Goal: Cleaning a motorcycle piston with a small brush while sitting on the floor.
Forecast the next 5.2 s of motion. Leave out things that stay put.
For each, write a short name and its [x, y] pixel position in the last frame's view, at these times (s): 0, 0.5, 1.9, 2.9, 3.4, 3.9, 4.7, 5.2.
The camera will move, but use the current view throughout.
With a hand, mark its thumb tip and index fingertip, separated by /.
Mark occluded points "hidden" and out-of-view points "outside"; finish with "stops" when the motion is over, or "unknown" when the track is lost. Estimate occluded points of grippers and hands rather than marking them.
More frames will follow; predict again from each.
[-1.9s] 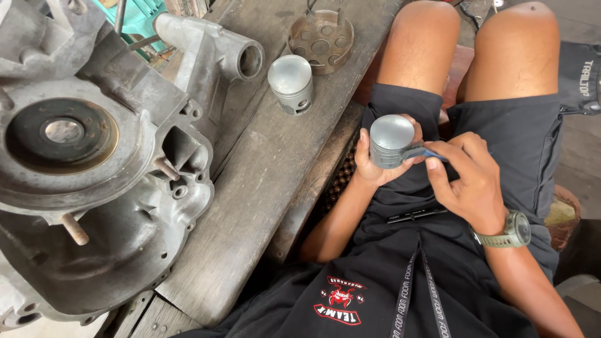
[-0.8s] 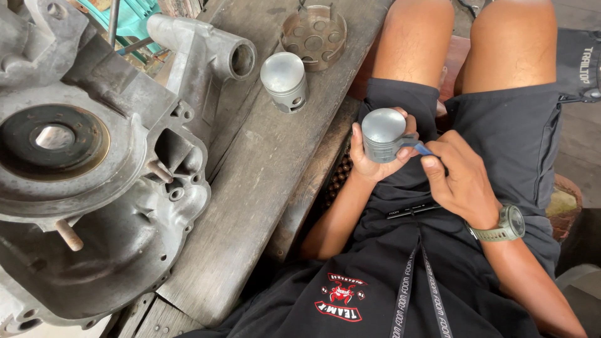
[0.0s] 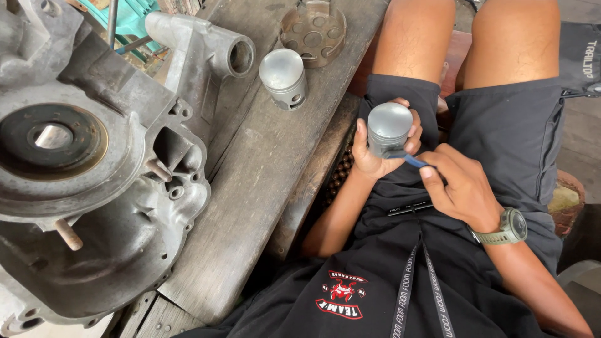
left hand: [360, 119]/[405, 103] [372, 124]/[412, 102] [357, 124]/[411, 97] [355, 124]/[408, 95] [353, 125]/[408, 96] [357, 125]/[407, 96] [370, 133]/[410, 100] [370, 136]/[408, 106]
right hand: [425, 168]/[422, 160] [428, 165]/[427, 159] [419, 165]/[416, 170] [420, 164]/[416, 169] [431, 158]/[423, 164] [421, 164]/[416, 171] [435, 164]/[436, 166] [429, 168]/[430, 167]

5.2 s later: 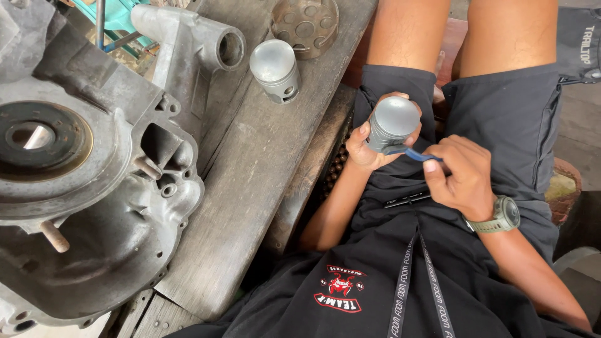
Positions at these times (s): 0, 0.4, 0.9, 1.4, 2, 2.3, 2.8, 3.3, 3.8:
small blue-handled brush: [415, 155] [423, 150] [418, 154] [424, 151] [417, 154] [418, 152] [427, 142] [419, 148] [429, 144]
left hand: [366, 126]/[405, 95] [369, 127]/[405, 92] [374, 130]/[407, 92] [379, 132]/[409, 91] [378, 136]/[410, 92] [376, 136]/[415, 92] [374, 132]/[415, 93] [374, 128]/[417, 93] [370, 124]/[414, 96]
right hand: [427, 158]/[428, 157] [434, 153]/[436, 154] [429, 157]/[430, 158] [438, 148]/[440, 149] [426, 152]/[434, 150] [429, 150]/[436, 150] [435, 140]/[447, 145] [424, 147]/[438, 148] [436, 142]/[450, 148]

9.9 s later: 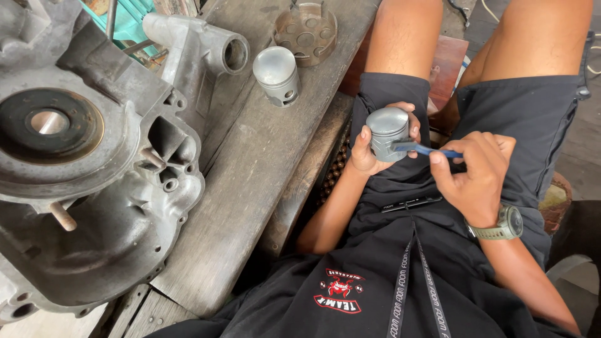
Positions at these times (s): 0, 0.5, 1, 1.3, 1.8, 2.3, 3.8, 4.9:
right hand: [434, 150]/[444, 157] [424, 157]/[435, 159] [435, 149]/[446, 156] [432, 152]/[441, 158] [427, 155]/[439, 159] [433, 151]/[444, 157] [428, 154]/[440, 158] [428, 154]/[439, 158]

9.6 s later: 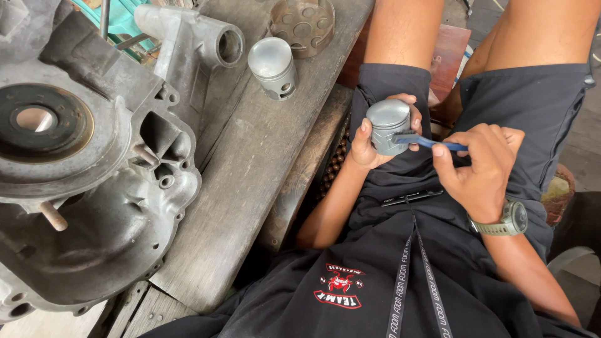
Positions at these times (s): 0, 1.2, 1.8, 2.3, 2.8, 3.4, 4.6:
small blue-handled brush: [428, 143] [418, 149] [421, 149] [421, 148] [416, 153] [419, 151] [431, 142]
right hand: [438, 144]/[449, 148] [426, 150]/[439, 150] [429, 150]/[441, 152] [430, 149]/[442, 151] [421, 152]/[437, 151] [427, 151]/[440, 149] [437, 142]/[452, 146]

